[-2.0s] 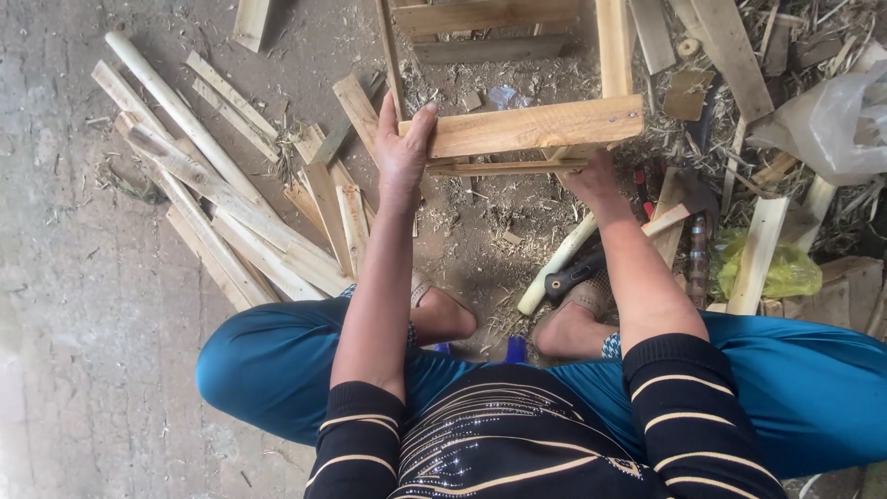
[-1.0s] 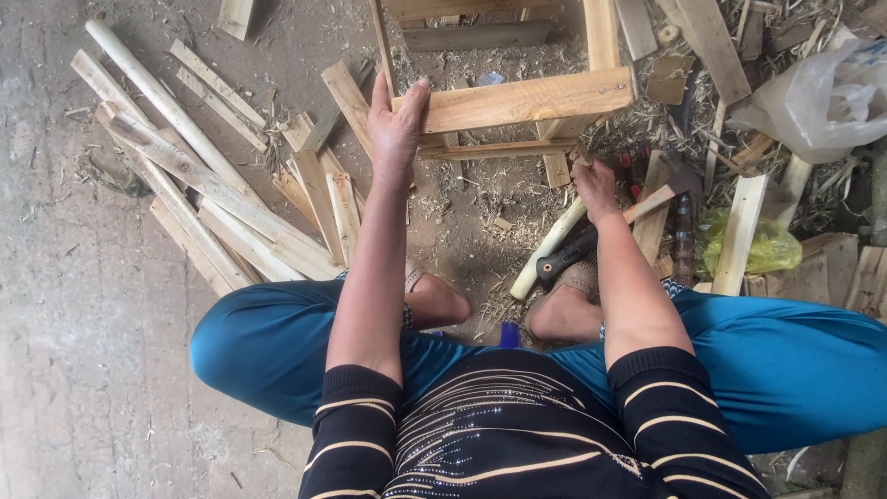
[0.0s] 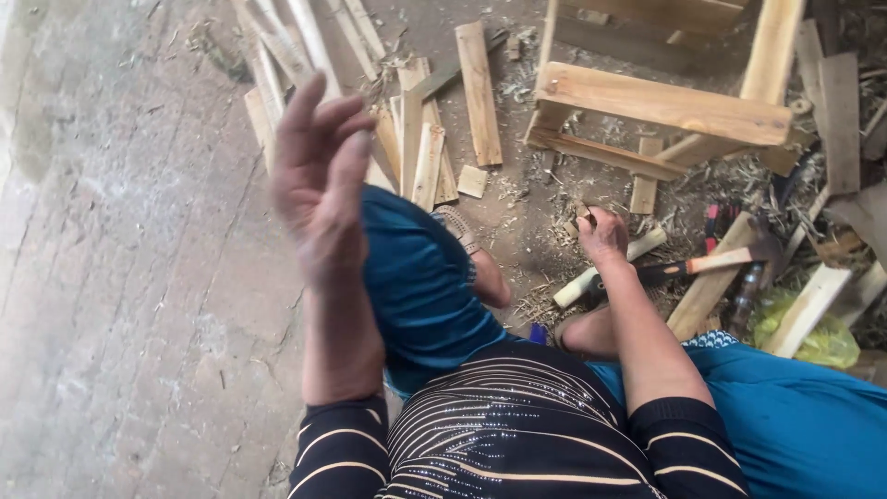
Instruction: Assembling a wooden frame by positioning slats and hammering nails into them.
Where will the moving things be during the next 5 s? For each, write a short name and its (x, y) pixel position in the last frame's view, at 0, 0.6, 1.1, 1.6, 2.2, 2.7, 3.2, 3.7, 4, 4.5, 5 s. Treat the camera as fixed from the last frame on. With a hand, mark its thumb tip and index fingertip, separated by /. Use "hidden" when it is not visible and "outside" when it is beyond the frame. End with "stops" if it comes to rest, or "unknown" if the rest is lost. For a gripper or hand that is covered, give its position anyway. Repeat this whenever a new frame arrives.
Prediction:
short pale wooden slat: (427, 166) (427, 166) (427, 166) (427, 166) (427, 166) (425, 154) (405, 166) (385, 128) (361, 119) (444, 91) (582, 206)
small square wood piece: (582, 208) hidden hidden hidden (600, 184) (580, 204) (601, 199) (621, 195) (652, 202) (658, 205) (659, 198)
long pale wooden plank: (319, 103) (313, 102) (328, 118) (329, 118) (322, 80) stops
left hand: (361, 142)/(316, 82) (434, 202)/(392, 172) (426, 201)/(398, 160) (355, 186)/(328, 144) (435, 129)/(418, 100) (414, 178)/(409, 162) (400, 164)/(412, 163) (384, 158)/(387, 152) (343, 147)/(332, 129) (393, 140)/(400, 88) (548, 219)/(580, 196)
right hand: (584, 221)/(585, 214) (587, 223)/(593, 210) (562, 211)/(561, 195) (548, 199)/(546, 184) (591, 208)/(595, 189) (586, 225)/(589, 213) (586, 223)/(583, 211) (615, 206)/(617, 196) (622, 208)/(644, 196) (625, 212)/(639, 197) (625, 206)/(632, 198)

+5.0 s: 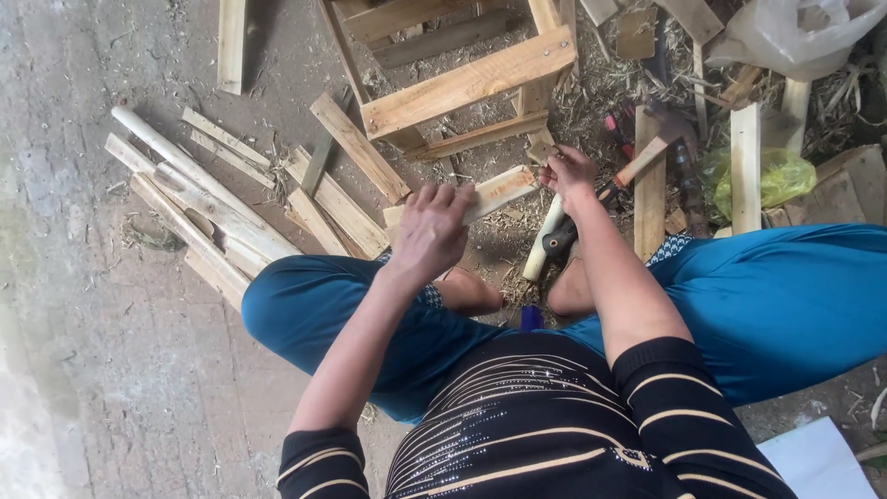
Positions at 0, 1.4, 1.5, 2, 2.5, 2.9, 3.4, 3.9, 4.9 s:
short pale wooden slat: (467, 201) (471, 205) (471, 204) (472, 196) (513, 189) (535, 209) (537, 209) (541, 204) (540, 198)
small square wood piece: (541, 148) (539, 125) (538, 117) (531, 120) stops
left hand: (457, 224)/(470, 189) (461, 226)/(468, 199) (460, 225)/(468, 198) (466, 219)/(467, 191) (509, 228)/(505, 206) (516, 212)/(506, 195) (505, 167)/(509, 155) (491, 156)/(487, 137) (493, 145)/(489, 147)
right hand: (553, 157)/(557, 145) (547, 132)/(550, 119) (552, 121)/(555, 121) (569, 151)/(567, 141) (512, 186)/(509, 191) (534, 195)/(531, 197) (539, 199)/(536, 193) (546, 189)/(547, 185) (539, 182)/(543, 173)

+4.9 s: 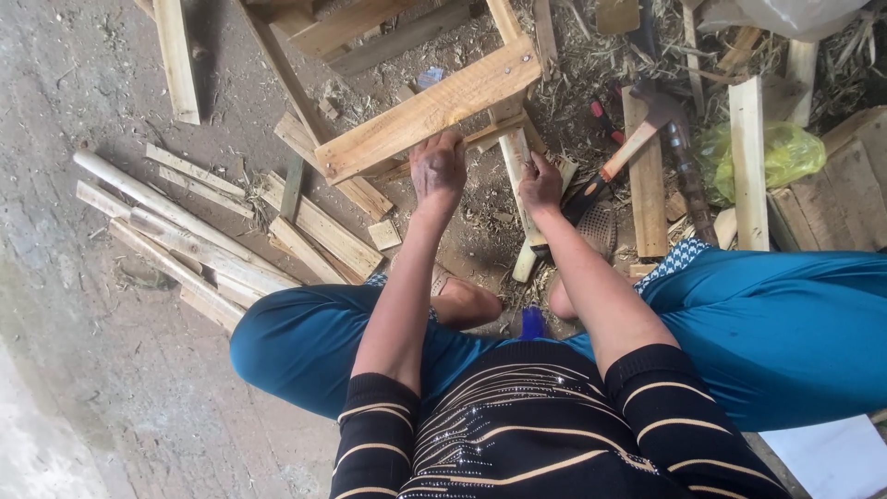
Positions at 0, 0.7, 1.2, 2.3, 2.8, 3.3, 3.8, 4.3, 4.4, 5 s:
short pale wooden slat: (524, 186) (524, 183) (520, 183) (513, 184) (505, 184) (515, 171) (520, 157) (524, 153) (526, 156) (517, 158)
claw hammer with orange and black handle: (608, 172) (608, 172) (608, 172) (600, 163) (619, 161) (646, 149) stops
short pale round stick: (539, 233) (539, 233) (539, 233) (539, 233) (539, 233) (539, 233) (528, 232) (475, 238) (461, 244) (450, 252)
left hand: (465, 139)/(461, 142) (465, 141)/(460, 142) (465, 140)/(461, 140) (480, 157)/(474, 154) (531, 228)/(507, 205) (516, 205)/(526, 195) (528, 255)/(523, 236) (455, 229)/(452, 220) (448, 224)/(445, 215) (506, 200)/(499, 163)
right hand: (523, 164)/(527, 153) (525, 162)/(526, 150) (521, 161)/(523, 148) (568, 180)/(613, 166) (604, 170)/(631, 146) (499, 193)/(525, 160) (514, 187)/(534, 155) (526, 185)/(540, 155) (527, 187)/(541, 160) (518, 189)/(530, 175)

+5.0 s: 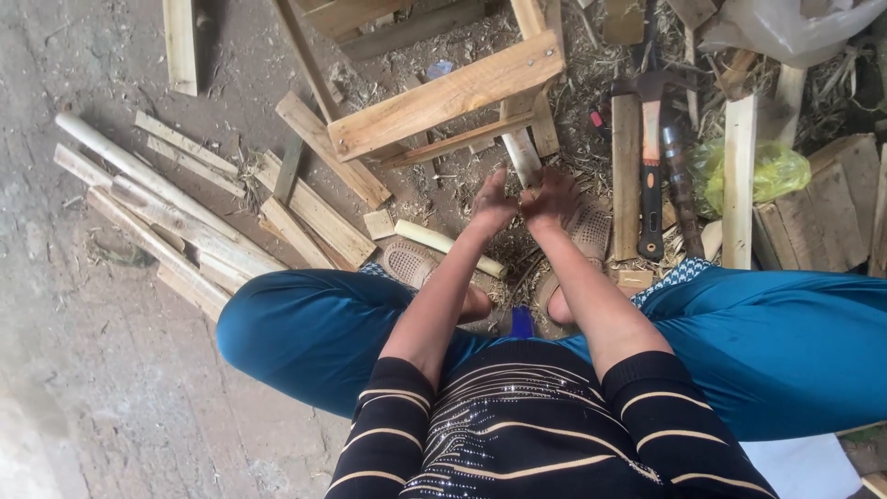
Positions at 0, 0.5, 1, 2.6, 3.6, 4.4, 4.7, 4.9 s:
small square wood piece: (481, 144) hidden hidden (496, 143) (502, 146) hidden hidden hidden
left hand: (512, 200)/(507, 163) (510, 165)/(507, 139) (489, 135)/(485, 117) (499, 155)/(491, 166) (507, 159)/(502, 158) (504, 153)/(502, 155) (524, 144)/(523, 141) (518, 143)/(519, 146)
right hand: (522, 191)/(536, 178) (520, 196)/(541, 176) (516, 199)/(536, 177) (524, 206)/(542, 186) (521, 209)/(536, 194) (523, 208)/(539, 191) (521, 209)/(534, 197) (517, 209)/(529, 196)

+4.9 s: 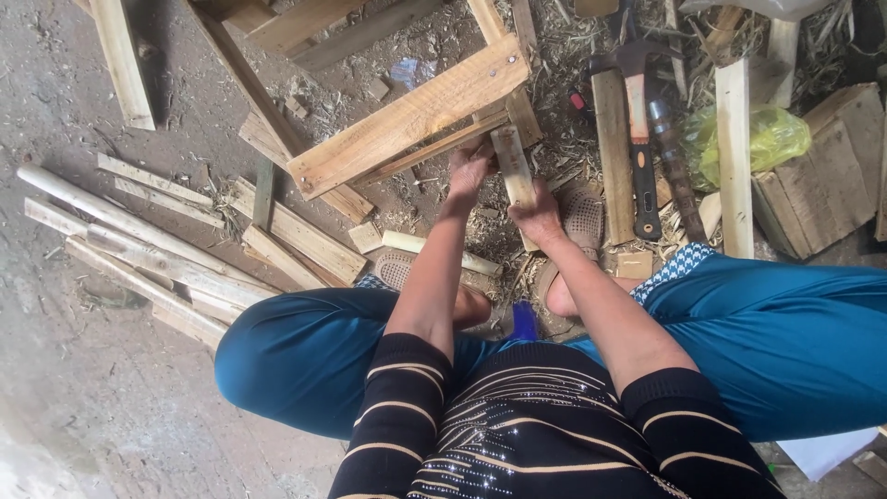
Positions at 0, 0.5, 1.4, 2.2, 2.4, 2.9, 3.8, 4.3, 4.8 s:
wooden slat frame: (407, 116) (406, 119) (389, 101) (400, 99) (402, 105) (403, 107) (408, 111) (404, 119) (407, 120)
left hand: (499, 138)/(501, 138) (487, 144)/(494, 143) (448, 137)/(473, 116) (454, 140)/(480, 116) (456, 135)/(486, 132) (493, 146)/(496, 137) (491, 155)/(492, 137) (447, 135)/(463, 128) (498, 146)/(487, 142)
right hand: (508, 205)/(520, 188) (503, 201)/(517, 185) (499, 194)/(508, 181) (513, 175)/(516, 153) (521, 183)/(517, 161) (509, 184)/(519, 149) (509, 187)/(520, 154) (509, 199)/(515, 169) (512, 196)/(522, 165)

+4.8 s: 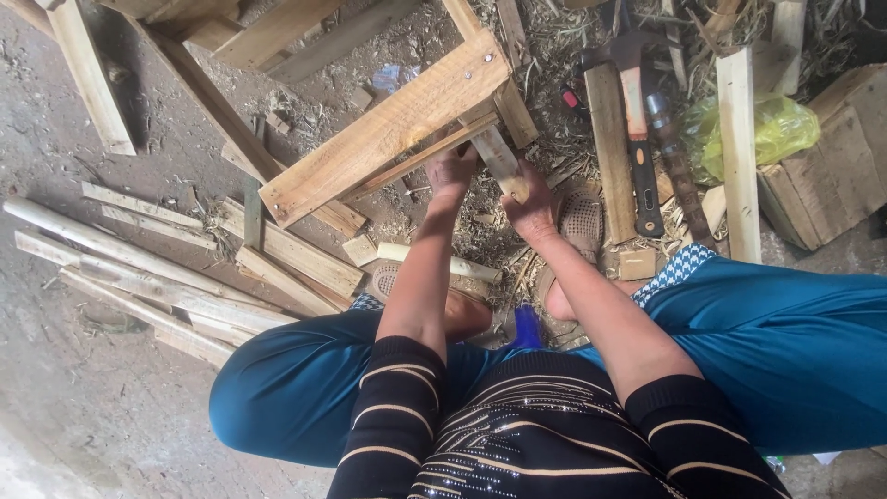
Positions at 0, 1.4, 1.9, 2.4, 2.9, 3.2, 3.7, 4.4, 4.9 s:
wooden slat frame: (384, 126) (389, 94) (382, 99) stops
short pale wooden slat: (499, 162) (506, 148) (511, 143) (512, 143) (507, 142) (506, 143) (496, 145) (513, 164) (510, 169)
left hand: (482, 144)/(470, 141) (481, 132)/(471, 117) (460, 136)/(457, 115) (483, 136)/(480, 114) (477, 122)/(473, 110) (493, 139)/(481, 135) (530, 208)/(523, 202) (525, 203)/(519, 199) (523, 207)/(514, 204)
right hand: (499, 195)/(507, 162) (526, 146)/(518, 140) (502, 175)/(512, 134) (500, 178)/(511, 131) (503, 175)/(510, 140) (507, 166)/(512, 137) (489, 182)/(504, 139) (606, 158)/(634, 136) (619, 156)/(649, 145)

